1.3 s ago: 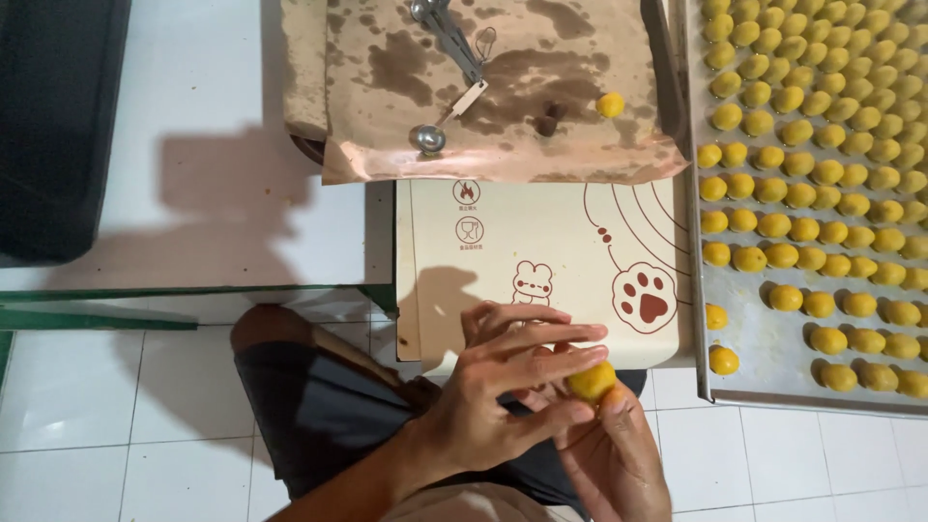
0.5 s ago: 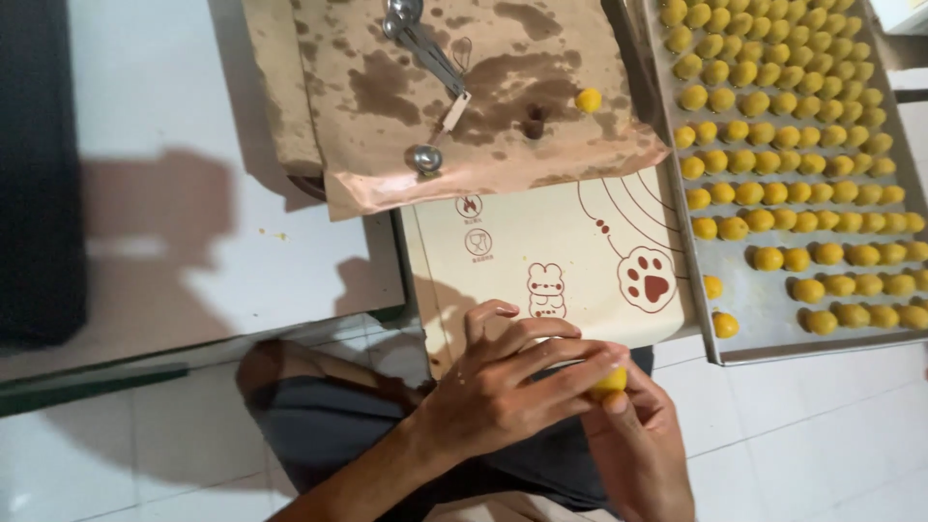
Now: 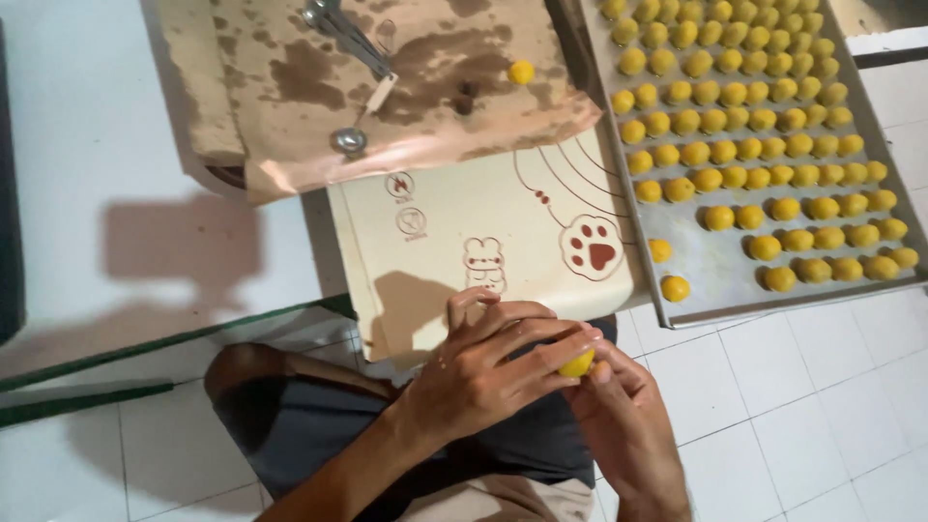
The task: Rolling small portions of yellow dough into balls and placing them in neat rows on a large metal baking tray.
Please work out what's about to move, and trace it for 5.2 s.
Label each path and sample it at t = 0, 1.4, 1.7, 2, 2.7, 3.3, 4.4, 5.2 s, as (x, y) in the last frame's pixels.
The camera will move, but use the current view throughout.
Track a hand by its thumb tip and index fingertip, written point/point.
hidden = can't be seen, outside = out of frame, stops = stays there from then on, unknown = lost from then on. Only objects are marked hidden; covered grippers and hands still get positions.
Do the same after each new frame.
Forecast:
yellow dough ball: (576, 361) (614, 357) (595, 358) (574, 351) (561, 351) (571, 344) (572, 351) (508, 348)
left hand: (573, 371)/(595, 333) (624, 367)/(643, 331) (604, 359)/(621, 335) (580, 365)/(594, 331) (565, 366)/(571, 329) (569, 364)/(578, 320) (566, 369)/(578, 333) (488, 287)/(537, 250)
right hand: (593, 366)/(561, 330) (619, 361)/(587, 339) (598, 363)/(565, 334) (579, 361)/(554, 331) (580, 356)/(543, 333) (586, 350)/(548, 328) (583, 363)/(551, 329) (525, 360)/(521, 288)

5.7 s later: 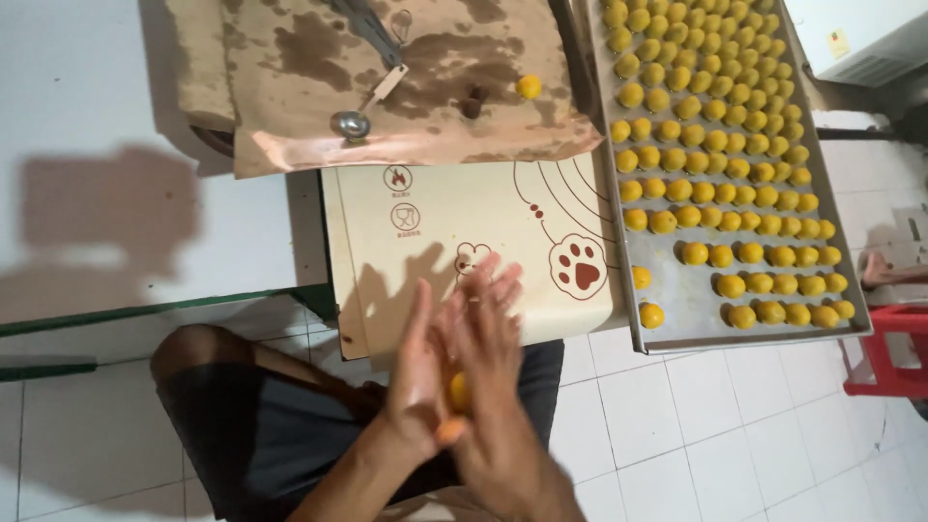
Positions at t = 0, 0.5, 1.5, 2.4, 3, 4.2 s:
yellow dough ball: (460, 390) (508, 380) (500, 387) (529, 366) hidden (534, 353)
left hand: (414, 296)/(496, 257) (485, 314)/(545, 281) (450, 337)/(505, 316) (498, 328)/(569, 278) (475, 275)/(551, 235) (485, 256)/(560, 236)
right hand: (463, 424)/(454, 305) (517, 404)/(509, 290) (504, 371)/(523, 281) (458, 369)/(492, 305) (523, 457)/(488, 308) (556, 405)/(530, 297)

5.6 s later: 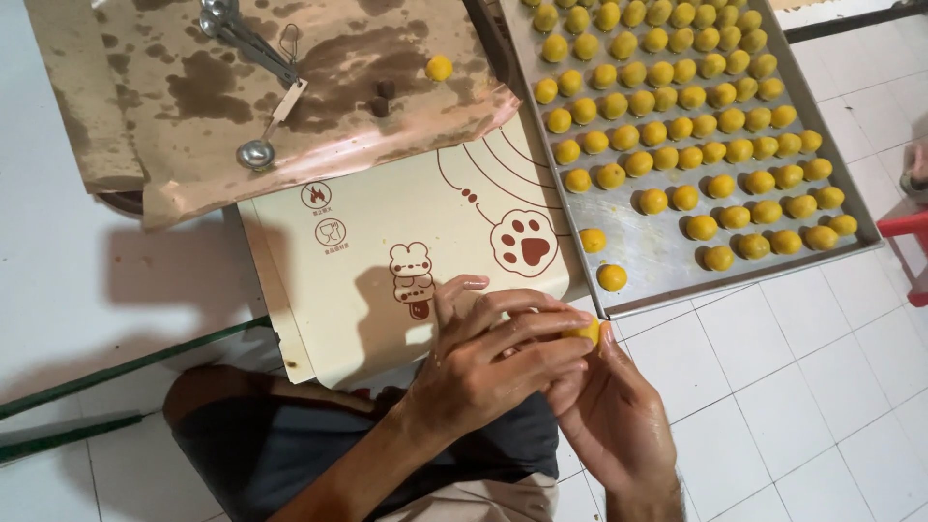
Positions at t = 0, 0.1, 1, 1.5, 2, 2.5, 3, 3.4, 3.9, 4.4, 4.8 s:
yellow dough ball: (586, 332) (592, 334) (567, 337) (553, 355) (552, 357) (557, 368) (552, 379) (550, 380) (546, 379) (526, 358) (505, 360)
left hand: (576, 360)/(588, 343) (572, 357)/(589, 345) (567, 363)/(573, 355) (547, 370)/(562, 350) (546, 385)/(560, 376) (551, 385)/(555, 377) (547, 398)/(554, 375) (539, 408)/(550, 386) (532, 410)/(551, 358) (525, 380)/(532, 351) (535, 343)/(538, 256)
right hand: (611, 336)/(582, 326) (611, 337)/(575, 323) (589, 348)/(535, 345) (587, 350)/(523, 344) (578, 377)/(533, 369) (563, 383)/(520, 342) (576, 381)/(518, 354) (569, 387)/(535, 339) (578, 367)/(515, 351) (558, 300)/(489, 283) (544, 323)/(482, 308)

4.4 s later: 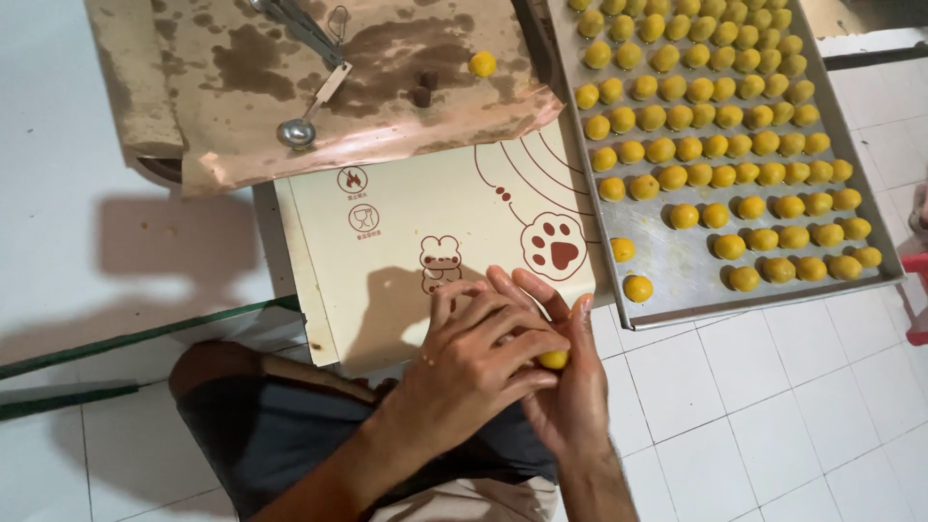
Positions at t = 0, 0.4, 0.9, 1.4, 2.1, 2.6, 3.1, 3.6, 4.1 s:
yellow dough ball: (552, 355) (533, 355) (524, 378) (516, 374) (505, 376) (459, 366) (458, 369) (495, 359) (497, 358)
left hand: (550, 377)/(561, 348) (574, 339)/(579, 254) (539, 327)/(541, 231) (508, 319)/(517, 234) (472, 339)/(510, 242) (391, 259)/(480, 230) (406, 267)/(497, 233) (449, 304)/(513, 249) (388, 264)/(464, 224)
right hand: (587, 300)/(519, 278) (570, 322)/(507, 303) (590, 370)/(498, 305) (595, 398)/(518, 286) (557, 432)/(494, 312) (501, 425)/(463, 336) (488, 453)/(467, 319) (516, 380)/(510, 280) (527, 323)/(531, 302)

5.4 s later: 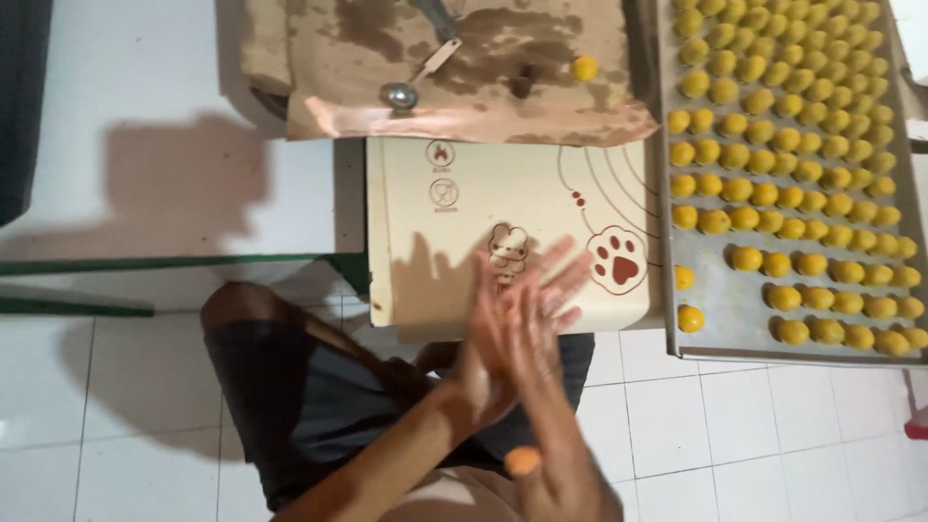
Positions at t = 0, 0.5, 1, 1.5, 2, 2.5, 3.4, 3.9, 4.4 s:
yellow dough ball: hidden (563, 353) (543, 359) (532, 374) (535, 380) (515, 382) (415, 434) (563, 399) (601, 382)
left hand: (471, 261)/(577, 236) (512, 289)/(604, 274) (504, 287)/(585, 251) (495, 257)/(586, 236) (485, 272)/(579, 234) (433, 310)/(551, 270) (359, 340)/(473, 263) (512, 317)/(607, 297) (578, 303)/(635, 290)
right hand: (533, 431)/(518, 307) (574, 363)/(577, 274) (551, 313)/(557, 264) (526, 356)/(548, 320) (575, 329)/(584, 307) (541, 354)/(582, 272) (410, 504)/(466, 339) (582, 398)/(598, 309) (601, 408)/(613, 314)

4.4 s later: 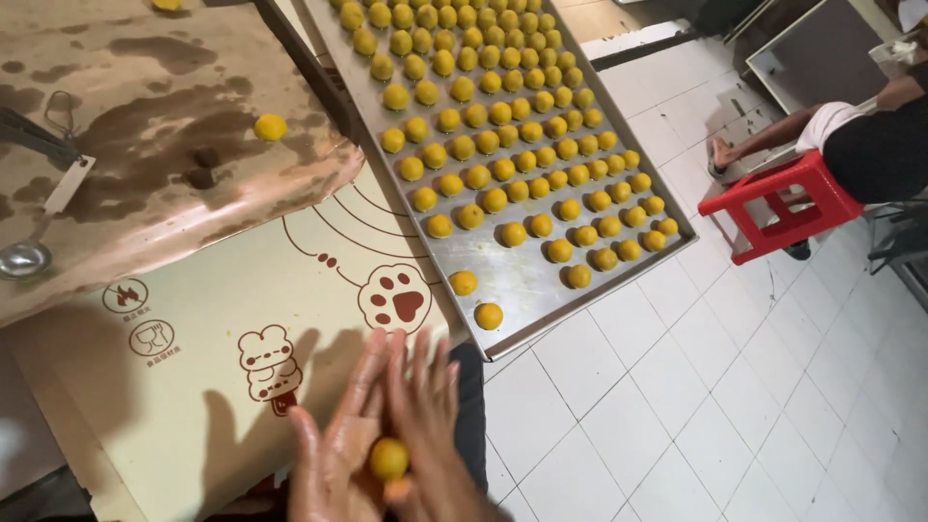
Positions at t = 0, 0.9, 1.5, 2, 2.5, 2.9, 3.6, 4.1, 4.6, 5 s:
yellow dough ball: (389, 458) hidden hidden (335, 484) (383, 444) (431, 426) (545, 355) (540, 277) (528, 252) (530, 250)
left hand: (299, 412)/(390, 334) (308, 407)/(398, 364) (291, 425)/(376, 365) (268, 407)/(359, 337) (279, 418)/(359, 360) (421, 459)/(421, 410) (538, 374)/(549, 328) (517, 357)/(514, 310) (473, 391)/(465, 350) (449, 399)/(439, 360)
right hand: (395, 490)/(396, 359) (322, 428)/(313, 391) (332, 500)/(314, 442) (371, 513)/(352, 459) (387, 470)/(384, 412) (453, 421)/(428, 394) (539, 372)/(530, 342) (528, 298)/(542, 265) (524, 277)/(530, 235) (505, 324)/(493, 287)

